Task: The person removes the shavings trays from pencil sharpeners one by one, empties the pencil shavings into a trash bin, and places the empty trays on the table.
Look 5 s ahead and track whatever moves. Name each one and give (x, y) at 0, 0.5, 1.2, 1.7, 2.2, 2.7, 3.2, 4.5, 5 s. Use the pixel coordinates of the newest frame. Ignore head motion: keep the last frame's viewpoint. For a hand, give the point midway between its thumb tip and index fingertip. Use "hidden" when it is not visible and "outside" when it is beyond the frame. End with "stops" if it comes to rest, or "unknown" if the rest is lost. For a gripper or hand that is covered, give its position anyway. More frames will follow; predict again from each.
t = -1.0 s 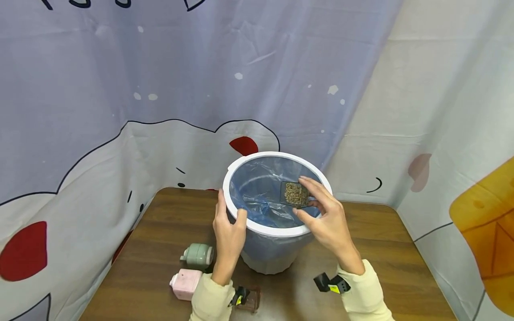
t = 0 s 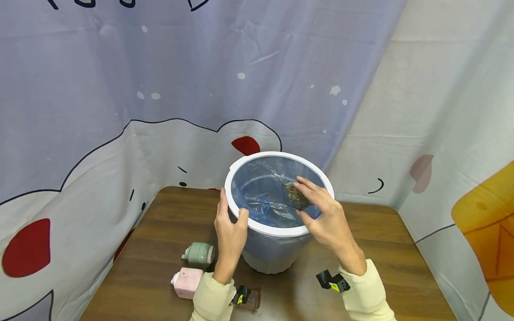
translucent dark green shavings tray: (296, 196) (297, 200) (291, 197) (290, 197) (290, 199) (301, 198) (298, 202) (306, 206) (311, 210)
right hand: (293, 197) (292, 198) (289, 201) (287, 202) (286, 203) (301, 200) (301, 204) (311, 207) (316, 210)

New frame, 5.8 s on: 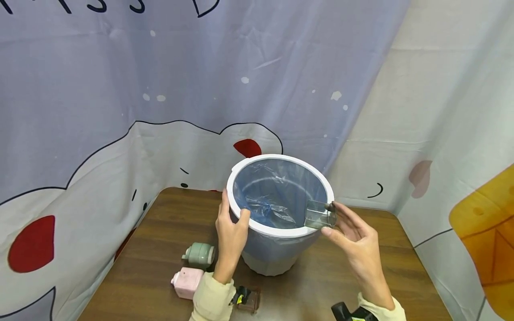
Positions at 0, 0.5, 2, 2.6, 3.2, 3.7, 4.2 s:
translucent dark green shavings tray: (320, 216) (324, 220) (331, 234) (331, 239) (329, 244) (325, 248) (321, 253)
right hand: (326, 216) (331, 220) (336, 234) (338, 239) (335, 244) (332, 249) (327, 253)

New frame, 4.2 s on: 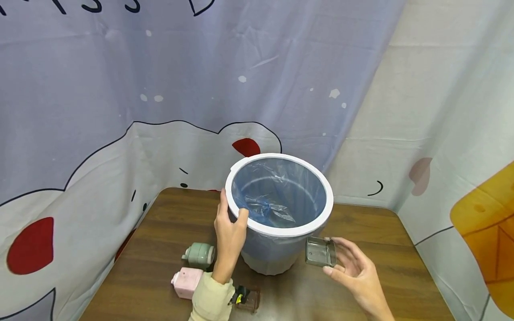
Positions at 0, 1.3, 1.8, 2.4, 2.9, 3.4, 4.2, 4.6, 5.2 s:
translucent dark green shavings tray: (320, 252) (308, 263) (300, 272) (293, 277) (293, 280) (288, 285) (279, 295) (277, 296) (274, 300)
right hand: (327, 253) (314, 262) (305, 270) (299, 277) (297, 279) (290, 282) (282, 290) (280, 291) (278, 295)

